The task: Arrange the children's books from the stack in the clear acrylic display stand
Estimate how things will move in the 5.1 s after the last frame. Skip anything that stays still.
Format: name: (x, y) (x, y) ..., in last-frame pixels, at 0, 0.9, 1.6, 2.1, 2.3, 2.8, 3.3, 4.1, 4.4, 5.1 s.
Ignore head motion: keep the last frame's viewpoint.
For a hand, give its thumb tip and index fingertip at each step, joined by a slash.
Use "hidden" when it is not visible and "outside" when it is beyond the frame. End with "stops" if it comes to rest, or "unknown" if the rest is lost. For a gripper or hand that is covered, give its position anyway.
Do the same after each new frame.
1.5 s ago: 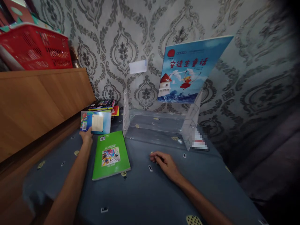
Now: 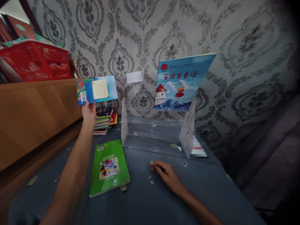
small blue book with cream panel: (97, 89) (108, 114) stops
green Journey to the West book: (109, 167) (109, 167) (116, 179) (131, 198) (143, 202) (174, 203) (176, 202) (175, 202) (159, 200) (161, 199)
left hand: (87, 101)/(87, 99) (105, 144)/(106, 144) (106, 153)/(106, 151) (121, 160)/(121, 158) (130, 160)/(131, 158) (158, 159)/(161, 159) (162, 159)/(165, 159) (162, 159)/(166, 160) (167, 162)/(168, 163) (196, 198)/(186, 183)
right hand: (153, 165)/(149, 167) (153, 166)/(148, 168) (154, 167)/(147, 167) (156, 166)/(150, 163) (161, 165)/(156, 160) (182, 168)/(175, 161) (188, 168)/(180, 161) (187, 164)/(180, 160) (194, 158)/(186, 162) (197, 161)/(187, 166)

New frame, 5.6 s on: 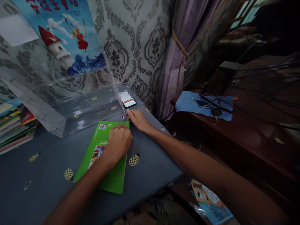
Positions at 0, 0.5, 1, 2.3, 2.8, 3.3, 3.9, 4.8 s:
green Journey to the West book: (105, 154) (105, 154) (106, 155) (109, 142) (108, 142) stops
left hand: (126, 131)/(123, 132) (126, 132)/(123, 131) (130, 140)/(123, 132) (126, 164)/(123, 144) (123, 162)/(123, 149) (123, 161)/(122, 150) (125, 162)/(120, 149) (125, 166)/(121, 151)
right hand: (125, 108)/(124, 117) (127, 107)/(124, 114) (124, 113)/(125, 119) (116, 117)/(113, 118) (120, 127)/(118, 128) (123, 150)/(119, 140) (127, 163)/(120, 142) (128, 163)/(122, 144)

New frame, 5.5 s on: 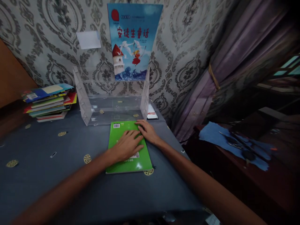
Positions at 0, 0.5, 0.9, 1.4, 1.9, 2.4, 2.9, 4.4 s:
green Journey to the West book: (128, 145) (126, 147) (115, 150) (115, 150) (117, 149) (114, 150) (115, 156) (119, 176)
left hand: (142, 145)/(143, 138) (146, 154)/(146, 147) (134, 168)/(137, 164) (140, 153)/(135, 150) (140, 151)/(135, 152) (142, 155)/(136, 151) (128, 135)/(130, 128) (111, 143)/(117, 141)
right hand: (138, 126)/(133, 124) (139, 127)/(135, 124) (140, 130)/(135, 128) (145, 134)/(140, 132) (145, 132)/(141, 134) (138, 145)/(136, 133) (139, 145)/(136, 135) (132, 217)/(116, 210)

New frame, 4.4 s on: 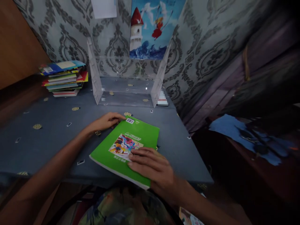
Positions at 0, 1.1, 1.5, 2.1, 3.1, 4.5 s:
green Journey to the West book: (127, 146) (141, 128) (136, 126) (122, 128) (122, 123) (128, 127)
left hand: (120, 120)/(126, 120) (131, 119)/(129, 126) (127, 118)/(123, 119) (124, 116)/(121, 115) (141, 129)/(140, 124) (124, 118)/(118, 120)
right hand: (139, 173)/(126, 166) (149, 102)/(148, 106) unknown

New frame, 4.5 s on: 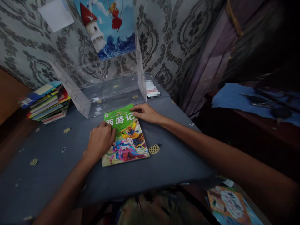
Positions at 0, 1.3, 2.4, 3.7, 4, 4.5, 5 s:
left hand: (114, 127)/(110, 131) (142, 151)/(138, 141) (115, 118)/(118, 114) (112, 118)/(117, 115) stops
right hand: (131, 113)/(128, 112) (135, 141)/(130, 125) (127, 117)/(127, 108) (130, 116)/(128, 109) (130, 116)/(128, 109) (130, 117)/(128, 111) (131, 126)/(128, 119)

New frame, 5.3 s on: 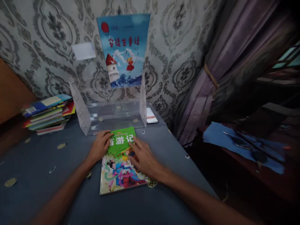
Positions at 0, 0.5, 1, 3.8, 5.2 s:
green Journey to the West book: (123, 158) (123, 158) (122, 159) (126, 114) (123, 115)
left hand: (109, 137)/(114, 135) (108, 137)/(111, 134) (104, 136)/(102, 131) unknown
right hand: (129, 155)/(128, 143) (128, 162)/(129, 143) (128, 163)/(129, 142) (138, 89)/(135, 103) (138, 90)/(135, 104)

